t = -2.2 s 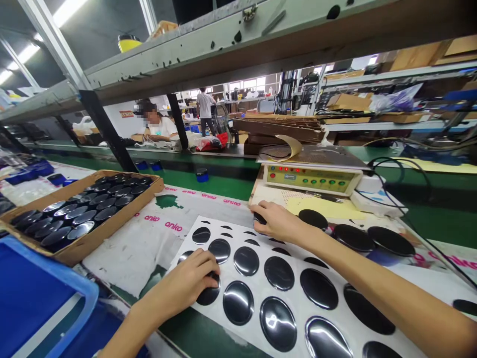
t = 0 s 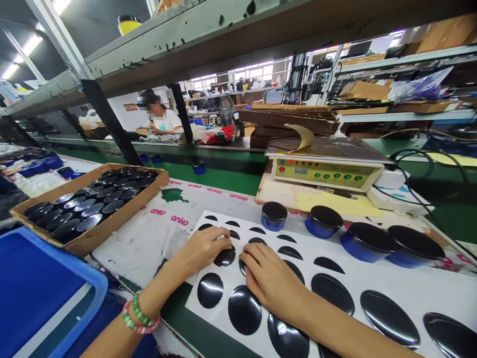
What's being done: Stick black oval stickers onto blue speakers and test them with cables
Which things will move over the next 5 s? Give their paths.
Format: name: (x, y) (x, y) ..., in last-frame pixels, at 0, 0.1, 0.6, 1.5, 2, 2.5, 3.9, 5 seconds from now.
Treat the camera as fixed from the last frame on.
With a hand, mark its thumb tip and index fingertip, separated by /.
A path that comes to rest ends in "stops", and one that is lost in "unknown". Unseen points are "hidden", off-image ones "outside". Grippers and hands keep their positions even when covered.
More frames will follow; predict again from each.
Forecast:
blue speaker with black top: (274, 216) (274, 216) (274, 216) (274, 216) (277, 218) (317, 353) outside (240, 179)
black oval sticker: (210, 289) (210, 289) (210, 289) hidden hidden outside outside hidden
bunch of thin black sticker trim rings: hidden hidden (140, 283) (196, 265) (233, 309) outside outside hidden
left hand: (227, 242)/(230, 247) (220, 245)/(222, 251) (160, 256)/(143, 263) (197, 268)/(203, 276) (285, 220)/(276, 201) outside/(309, 316) outside/(305, 308) unknown
right hand: (249, 267)/(239, 264) (249, 268)/(239, 264) (236, 273)/(227, 265) unknown

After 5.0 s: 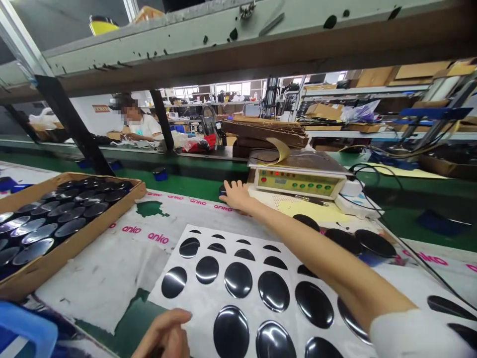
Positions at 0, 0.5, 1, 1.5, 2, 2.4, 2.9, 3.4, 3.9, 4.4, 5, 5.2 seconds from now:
blue speaker with black top: (225, 191) (237, 195) stops
bunch of thin black sticker trim rings: hidden hidden hidden (166, 291) hidden hidden hidden (212, 248) (281, 263) hidden hidden hidden
right hand: (219, 196)/(220, 187) outside/(257, 352) outside/(261, 353) outside/(261, 353) outside/(265, 354) outside/(266, 352) outside/(266, 348) outside/(267, 342) (323, 348)/(303, 327) (323, 346)/(301, 326) (318, 346)/(297, 324) (319, 348)/(298, 326)

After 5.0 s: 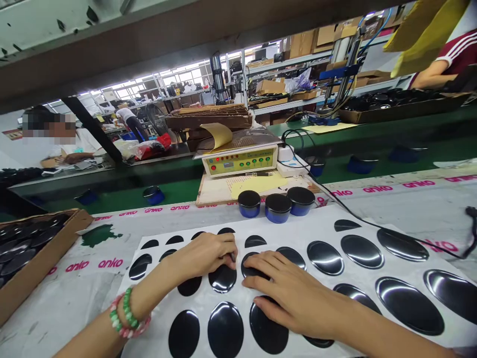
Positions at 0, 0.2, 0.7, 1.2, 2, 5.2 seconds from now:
bunch of thin black sticker trim rings: hidden hidden (203, 285) (227, 307) (179, 347) hidden
left hand: (228, 254)/(232, 262) (230, 257)/(232, 264) (192, 272)/(206, 282) (218, 297)/(237, 301) (178, 333)/outside (254, 254)/(270, 257)

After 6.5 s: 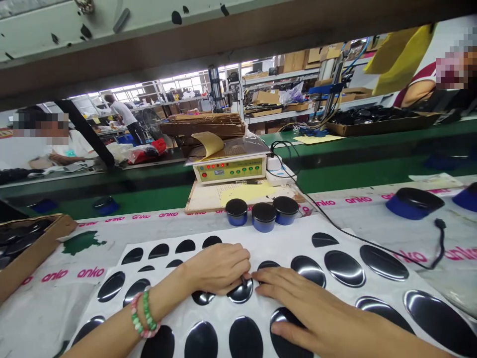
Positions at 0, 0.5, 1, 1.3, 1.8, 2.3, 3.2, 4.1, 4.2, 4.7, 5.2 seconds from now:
bunch of thin black sticker trim rings: (242, 284) (173, 279) (215, 298) (256, 289) (255, 289) (254, 289) (277, 324) (214, 301) (206, 298) (253, 286) (245, 293)
left hand: (246, 273)/(243, 275) (197, 249)/(172, 265) (238, 254)/(252, 255) (273, 266)/(278, 274) (271, 278)/(272, 280) (264, 282)/(261, 286) (269, 316)/(274, 333) unknown
right hand: (277, 333)/(254, 295) (268, 324)/(246, 295) (293, 294)/(279, 278) (299, 300)/(287, 273) (295, 300)/(285, 276) (295, 299)/(286, 276) outside/(291, 295) (278, 356)/(267, 296) (289, 331)/(278, 286) (296, 311)/(288, 279) (294, 312)/(286, 281)

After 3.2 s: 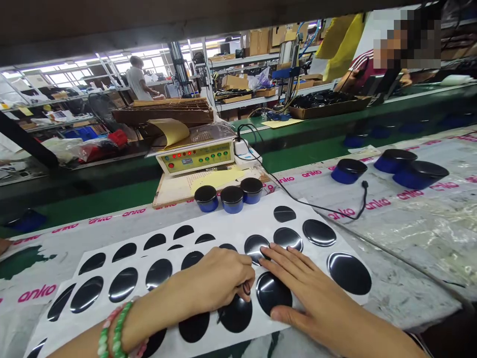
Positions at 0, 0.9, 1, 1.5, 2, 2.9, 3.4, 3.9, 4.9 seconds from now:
bunch of thin black sticker trim rings: (244, 288) (180, 284) (170, 284) (224, 262) (214, 270) (214, 308) (214, 308) (222, 302) (228, 302)
right hand: (272, 310)/(257, 261) (246, 313)/(237, 267) (254, 291)/(245, 257) (261, 273)/(255, 249) (260, 274)/(253, 251) (250, 291)/(239, 292) (274, 310)/(266, 327) (261, 247)/(257, 235) (263, 252)/(259, 244)

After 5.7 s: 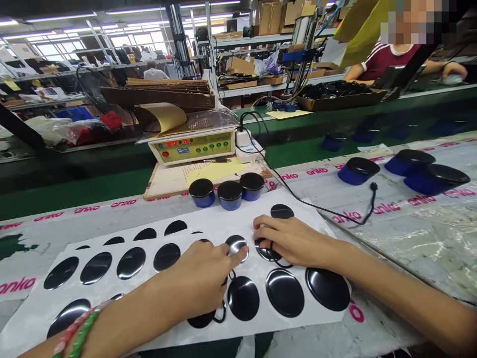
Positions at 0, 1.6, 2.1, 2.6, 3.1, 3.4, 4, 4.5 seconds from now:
bunch of thin black sticker trim rings: (221, 305) (216, 325) (220, 333) (223, 330) (226, 314) (255, 314) (255, 316) (249, 323)
small bunch of black sticker trim rings: (279, 259) hidden (275, 301) (282, 306) (306, 302) (323, 299) (339, 306) (385, 277)
left hand: (219, 277)/(246, 250) (215, 285)/(240, 254) (224, 295)/(257, 259) (220, 292)/(254, 258) (225, 279)/(256, 261) (254, 286)/(284, 260) (250, 284)/(282, 258) (248, 288)/(278, 262)
right hand: (272, 239)/(257, 242) (369, 314)/(414, 331) (284, 284)/(264, 283) (286, 288)/(270, 296) unknown

